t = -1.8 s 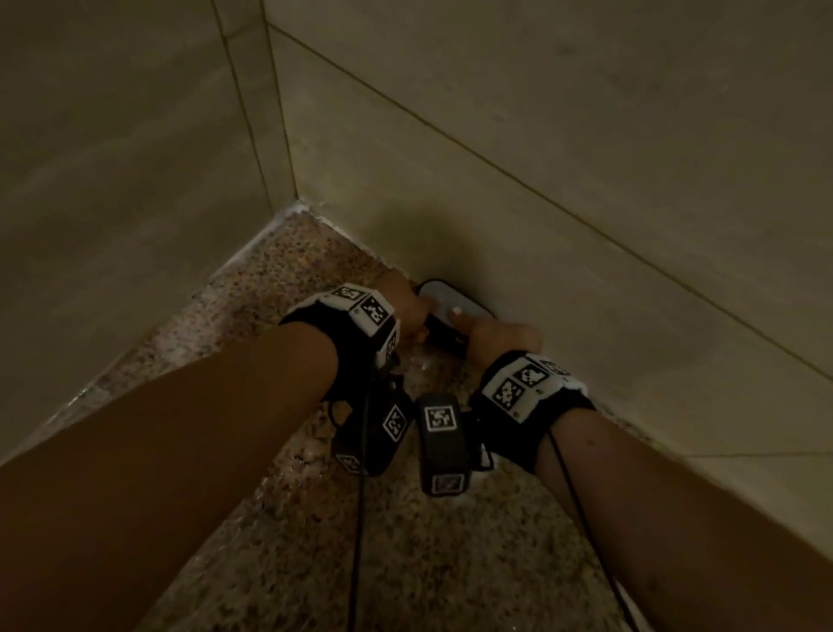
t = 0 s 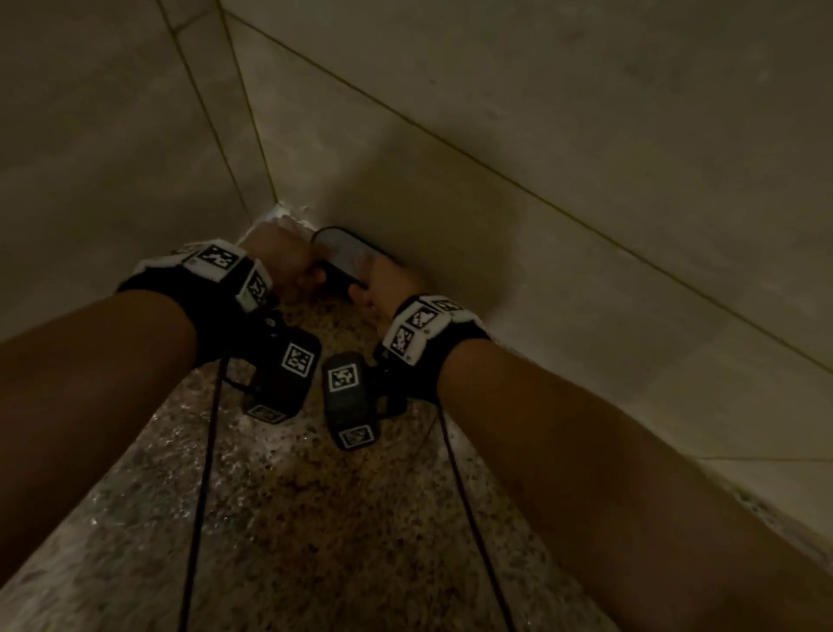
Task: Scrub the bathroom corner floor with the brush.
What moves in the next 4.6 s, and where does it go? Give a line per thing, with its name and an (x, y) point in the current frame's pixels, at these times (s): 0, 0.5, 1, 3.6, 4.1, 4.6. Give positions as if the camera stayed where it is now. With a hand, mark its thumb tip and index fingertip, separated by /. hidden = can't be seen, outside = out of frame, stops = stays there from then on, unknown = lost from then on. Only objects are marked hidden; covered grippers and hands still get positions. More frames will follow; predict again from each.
grey and black scrub brush: (350, 258) (441, 314) (329, 242) (238, 244) (232, 255) (255, 262)
left hand: (331, 242)/(323, 263) (432, 301)/(415, 337) (314, 219)/(302, 262) (235, 276)/(233, 287) (221, 282)/(242, 309) (226, 261)/(232, 280)
right hand: (360, 267)/(362, 275) (461, 320)/(458, 319) (337, 242)/(357, 262) (246, 228)/(265, 258) (237, 246)/(255, 265) (268, 287)/(270, 311)

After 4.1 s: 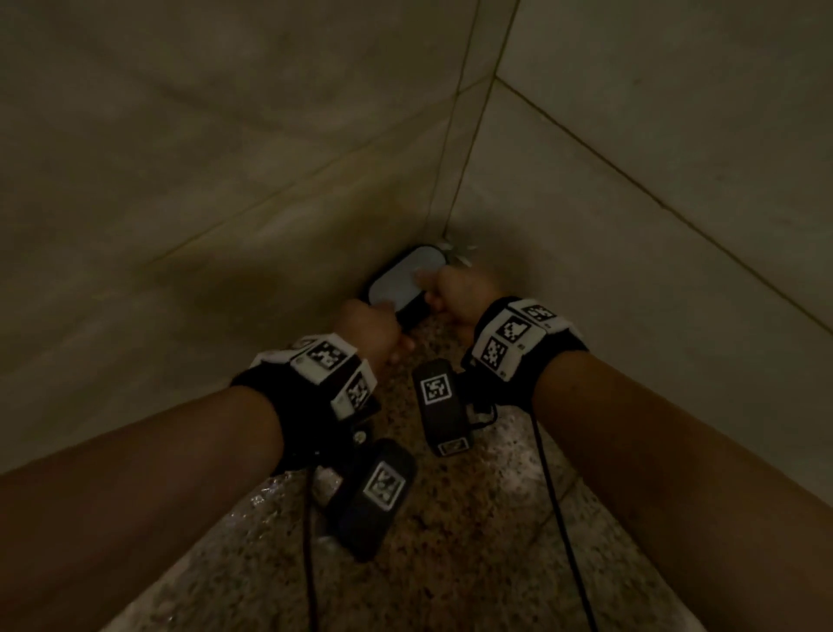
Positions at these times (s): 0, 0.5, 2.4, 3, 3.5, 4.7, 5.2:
grey and black scrub brush: (406, 281) (431, 294) (334, 346) (477, 287) (435, 268) (457, 301) (439, 273)
left hand: (388, 303)/(403, 333) (401, 286)/(409, 307) (313, 341)/(310, 373) (463, 304)/(450, 318) (420, 289)/(413, 301) (415, 338)/(414, 352) unknown
right hand: (409, 273)/(426, 296) (435, 319)/(436, 344) (334, 376)/(337, 404) (477, 287)/(468, 334) (432, 274)/(432, 295) (469, 320)/(469, 311) (431, 259)/(458, 268)

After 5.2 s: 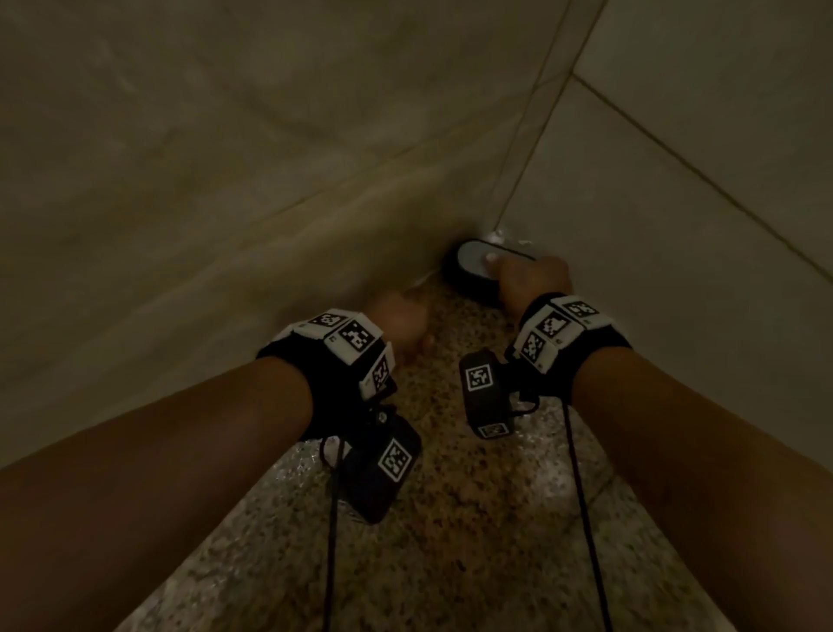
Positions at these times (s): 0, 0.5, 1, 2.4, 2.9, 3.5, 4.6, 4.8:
grey and black scrub brush: (489, 265) (384, 316) (269, 393) outside (273, 470) (9, 614) outside outside
right hand: (484, 250)/(507, 262) (387, 304)/(402, 309) (259, 390)/(292, 375) outside (279, 431)/(313, 440) (2, 607)/(101, 544) outside outside

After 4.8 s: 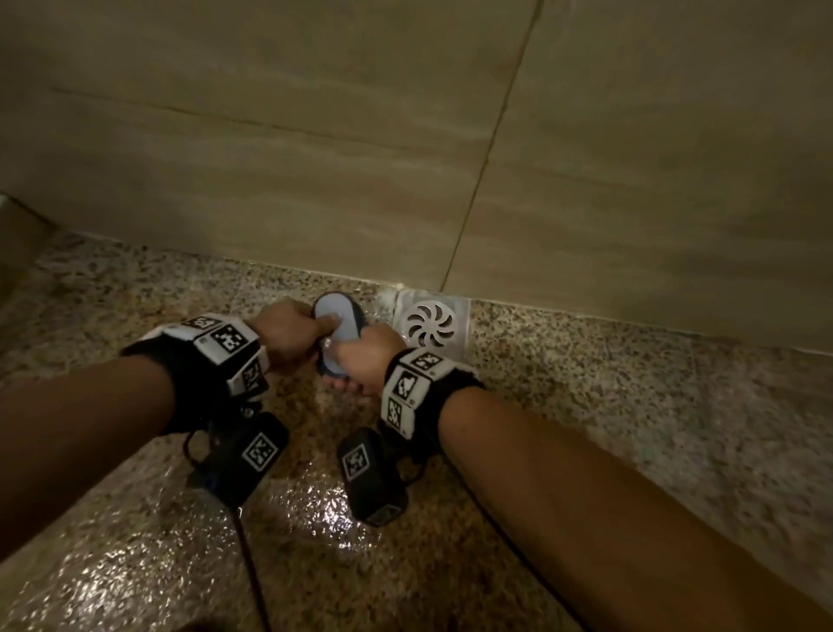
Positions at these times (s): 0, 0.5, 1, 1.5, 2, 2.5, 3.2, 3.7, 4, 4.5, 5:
grey and black scrub brush: (338, 330) (382, 302) (471, 337) (453, 315) (398, 337) (415, 306) (488, 335) (469, 384) (471, 347) (526, 342) (445, 302)
left hand: (338, 312)/(319, 350) (385, 281)/(365, 323) (466, 314)/(445, 354) (455, 309)/(420, 324) (398, 319)/(378, 362) (406, 292)/(399, 309) (454, 308)/(439, 343) (459, 392)/(434, 399) (464, 350)/(444, 342) (472, 309)/(466, 333) (406, 274)/(390, 294)
right hand: (324, 344)/(333, 377) (376, 306)/(388, 325) (463, 340)/(475, 368) (452, 327)/(467, 336) (394, 342)/(409, 359) (411, 302)/(418, 321) (477, 336)/(499, 351) (469, 384)/(468, 369) (464, 343)/(473, 327) (494, 328)/(531, 331) (417, 302)/(454, 307)

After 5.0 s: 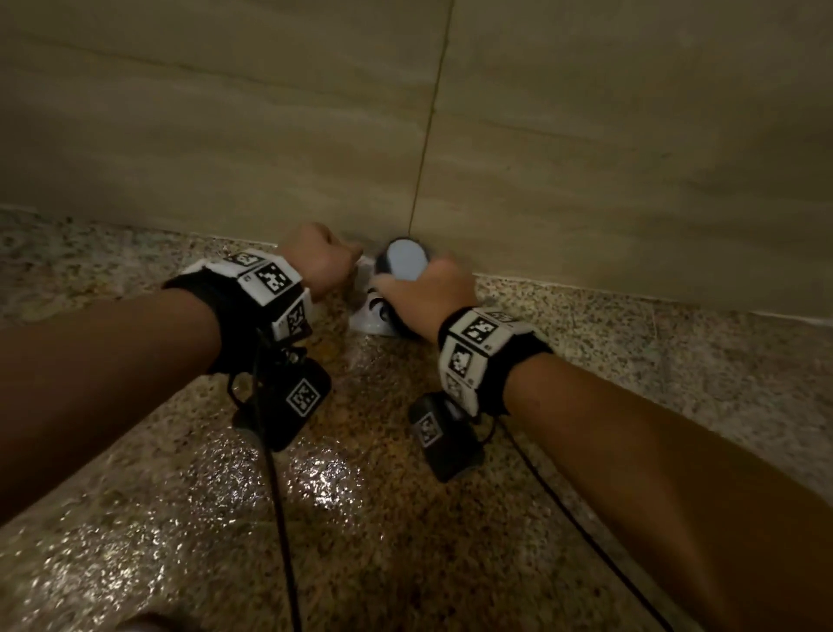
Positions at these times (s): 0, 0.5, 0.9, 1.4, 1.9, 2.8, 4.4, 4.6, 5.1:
grey and black scrub brush: (405, 274) (281, 344) (212, 340) (368, 287) (142, 358) (325, 265) (417, 301) (418, 301) (395, 303)
left hand: (360, 244)/(345, 266) (272, 281)/(250, 309) (196, 315)/(173, 356) (365, 268)/(343, 294) (123, 350)/(119, 395) (309, 245)/(306, 283) (405, 282)/(397, 309) (406, 290)/(391, 318) (395, 307)/(373, 334)
right hand: (373, 274)/(415, 279) (251, 372)/(283, 324) (186, 363)/(226, 310) (352, 297)/(379, 268) (126, 380)/(163, 321) (303, 270)/(335, 252) (403, 298)/(427, 310) (400, 308)/(413, 295) (396, 307)/(395, 287)

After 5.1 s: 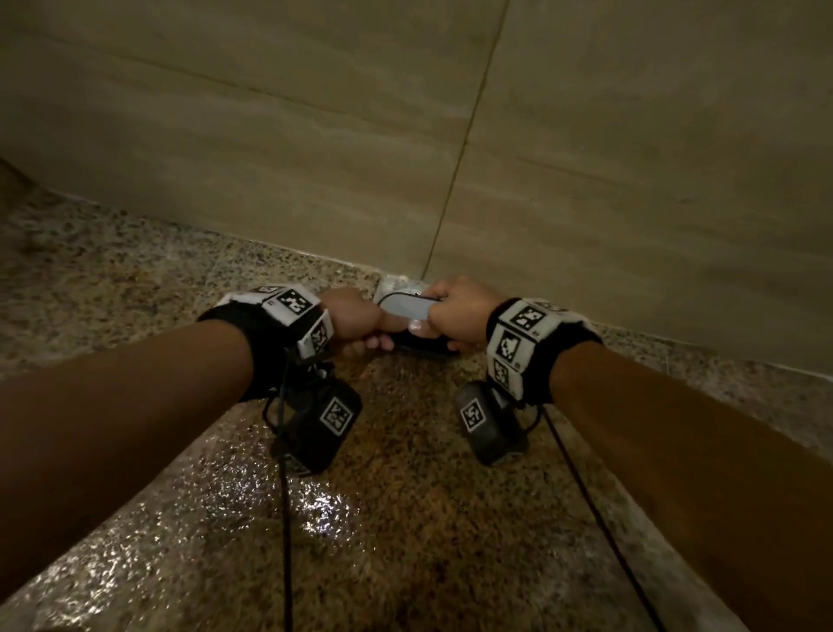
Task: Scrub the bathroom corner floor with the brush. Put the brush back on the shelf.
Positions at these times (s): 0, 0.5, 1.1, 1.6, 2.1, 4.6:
grey and black scrub brush: (413, 317) (407, 329) (445, 294) hidden hidden hidden
left hand: (412, 321)/(389, 344) (397, 314)/(361, 333) (443, 258)/(401, 297) unknown
right hand: (413, 321)/(414, 303) (390, 343)/(414, 319) (424, 307)/(460, 283) unknown

